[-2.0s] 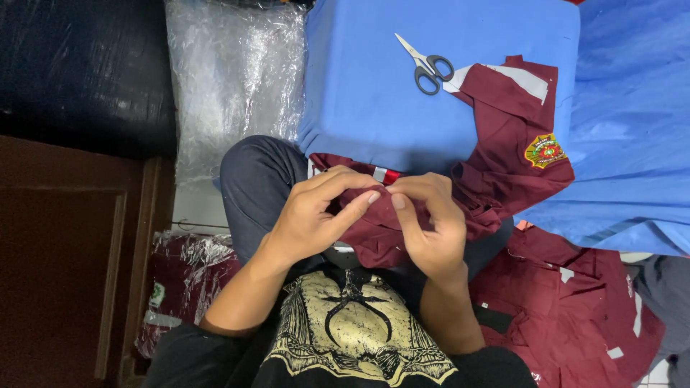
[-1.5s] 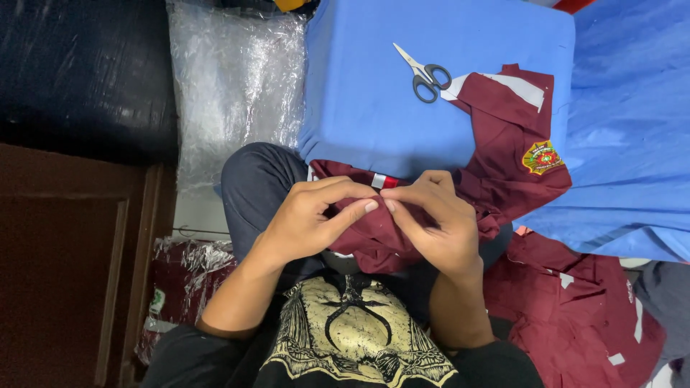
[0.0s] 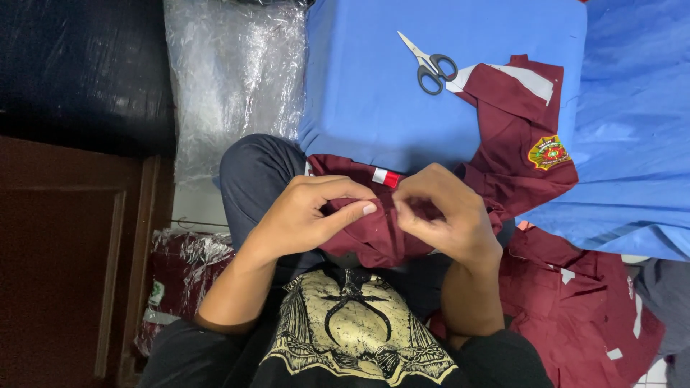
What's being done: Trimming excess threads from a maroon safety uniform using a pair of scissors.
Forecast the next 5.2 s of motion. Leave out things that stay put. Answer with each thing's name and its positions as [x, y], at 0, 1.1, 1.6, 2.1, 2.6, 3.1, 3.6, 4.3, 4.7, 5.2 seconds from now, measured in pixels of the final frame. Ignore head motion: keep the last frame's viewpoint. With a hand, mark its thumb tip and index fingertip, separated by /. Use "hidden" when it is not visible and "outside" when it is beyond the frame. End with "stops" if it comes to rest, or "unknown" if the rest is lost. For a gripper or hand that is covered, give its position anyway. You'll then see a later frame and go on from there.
left hand: [369, 204]/[381, 202] [368, 209]/[378, 208] [371, 210]/[382, 208] [368, 200]/[378, 198] [366, 198]/[376, 194] [367, 203]/[376, 203] [368, 198]/[378, 195] [373, 205]/[383, 203] [384, 208]/[389, 197] [383, 199]/[389, 201]

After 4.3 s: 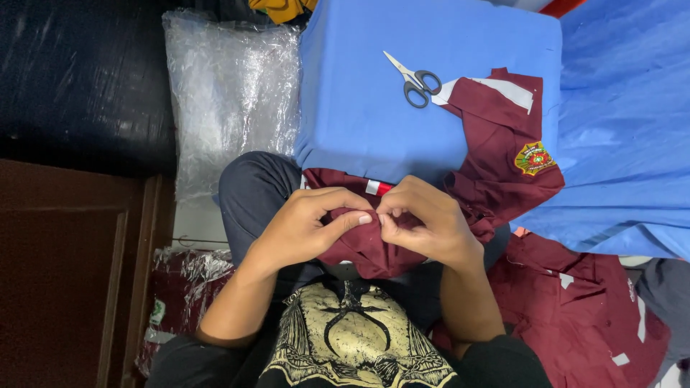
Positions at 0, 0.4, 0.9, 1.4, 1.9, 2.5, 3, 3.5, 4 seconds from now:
black-handled scissors: [411, 78] [411, 78] [411, 78] [411, 78] [404, 96] [406, 193] [415, 197] stops
maroon uniform with yellow badge: [377, 246] [379, 247] [380, 244] [397, 218] [391, 215] [387, 227] [392, 227] stops
left hand: [365, 214]/[375, 212] [375, 217]/[380, 207] [374, 209]/[380, 210] [354, 190]/[362, 193] [345, 169]/[362, 187] [358, 188]/[367, 185] stops
right hand: [378, 210]/[377, 214] [380, 209]/[383, 214] [382, 206]/[383, 209] [430, 108]/[428, 111] [412, 116]/[428, 108] [416, 210]/[431, 183] [428, 205]/[443, 188] stops

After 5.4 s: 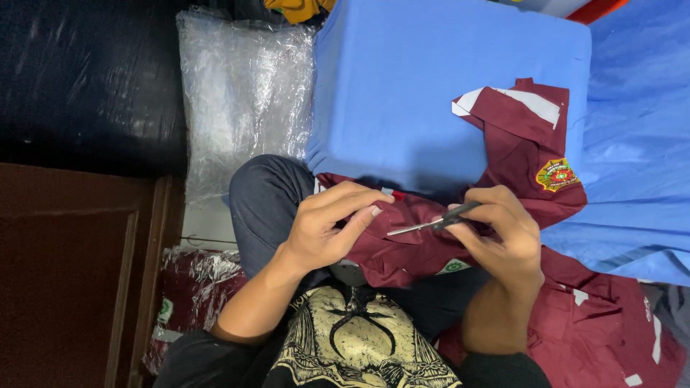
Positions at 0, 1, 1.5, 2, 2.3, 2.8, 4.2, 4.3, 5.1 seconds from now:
black-handled scissors: [431, 224] [432, 209] [434, 213] [446, 174] [439, 136] stops
maroon uniform with yellow badge: [412, 246] [413, 242] [412, 244] [413, 239] [412, 238] [382, 248] [376, 255] [379, 252] [392, 239]
left hand: [376, 204]/[390, 198] [378, 204]/[391, 198] [369, 197]/[382, 194] [380, 208]/[376, 187] [375, 205]/[379, 202] [358, 202]/[379, 210] [364, 207]/[376, 206] [360, 203]/[373, 202] [353, 189]/[346, 213]
right hand: [446, 205]/[460, 212] [446, 206]/[463, 205] [443, 212]/[462, 208] [454, 188]/[467, 177] [443, 152]/[455, 138] [384, 227]/[389, 215] [392, 215]/[393, 226] [396, 218]/[397, 226] [416, 224]/[396, 191]

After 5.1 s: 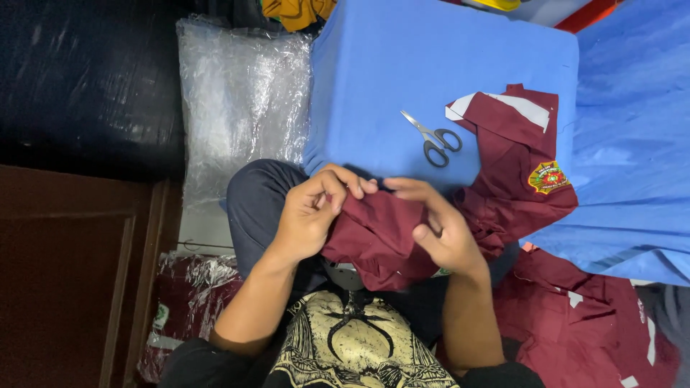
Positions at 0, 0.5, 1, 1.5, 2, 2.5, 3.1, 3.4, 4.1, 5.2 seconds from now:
maroon uniform with yellow badge: [388, 239] [393, 236] [396, 232] [392, 233] [396, 225] [411, 235] [390, 242] [396, 239] [399, 235] [387, 243]
left hand: [350, 190]/[342, 214] [368, 191]/[345, 139] [355, 183]/[355, 153] [352, 179]/[349, 151] [333, 162]/[334, 125] [396, 243]/[421, 208] [323, 201]/[337, 224] [298, 173]/[335, 166] [337, 187]/[342, 165] [330, 204]/[329, 163]
right hand: [412, 225]/[392, 192] [412, 207]/[433, 219] [427, 203]/[448, 230] [415, 213]/[427, 226] [435, 195]/[433, 191] [452, 174]/[445, 173] [397, 191]/[410, 162] [408, 192]/[425, 167] [461, 185]/[450, 162] [411, 192]/[417, 168]

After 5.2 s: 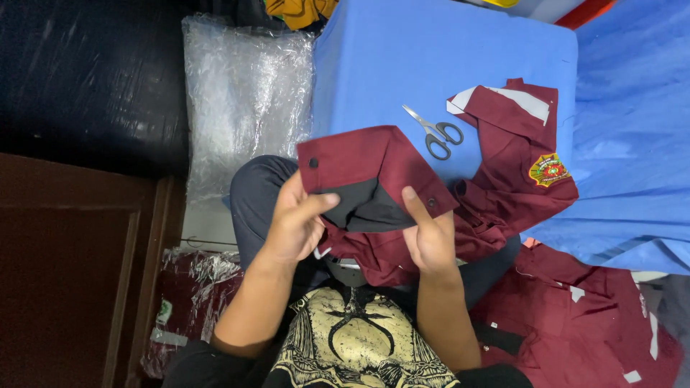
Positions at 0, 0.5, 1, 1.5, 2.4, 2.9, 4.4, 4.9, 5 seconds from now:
black-handled scissors: [431, 129] [431, 129] [431, 129] [431, 129] [431, 129] [431, 129] [422, 204] [417, 210] [416, 210]
maroon uniform with yellow badge: [388, 237] [397, 235] [397, 235] [392, 236] [401, 234] [391, 251] [404, 234] stops
left hand: [332, 198]/[331, 158] [319, 161]/[328, 156] [311, 161]/[330, 157] [301, 141]/[330, 130] [386, 228]/[383, 212] [374, 212]/[371, 209] [377, 193]/[375, 193] [375, 188]/[381, 196] [374, 187]/[382, 197]
right hand: [412, 187]/[418, 163] [442, 182]/[447, 162] [451, 180]/[446, 167] [424, 192]/[419, 196] [423, 180]/[409, 183] [368, 175]/[365, 192] [435, 228]/[451, 209] [431, 238]/[445, 219] [430, 238]/[444, 221]

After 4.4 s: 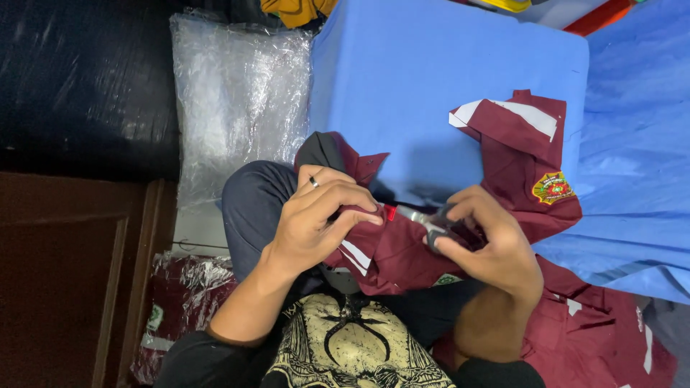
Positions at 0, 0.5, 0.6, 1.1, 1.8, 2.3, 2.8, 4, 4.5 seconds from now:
left hand: [376, 209]/[375, 209] [374, 204]/[380, 211] [373, 203]/[381, 213] [374, 203]/[383, 215] [373, 204]/[382, 216] [377, 209]/[384, 218] [378, 211]/[383, 222] [376, 219]/[380, 225] [375, 219]/[377, 225]
right hand: [435, 239]/[452, 220] [430, 250]/[446, 232] [430, 250]/[445, 233] [429, 248]/[443, 233] [431, 247]/[446, 232] [432, 250]/[447, 233] [435, 249]/[448, 233] [427, 236]/[437, 221] [427, 243]/[438, 225]

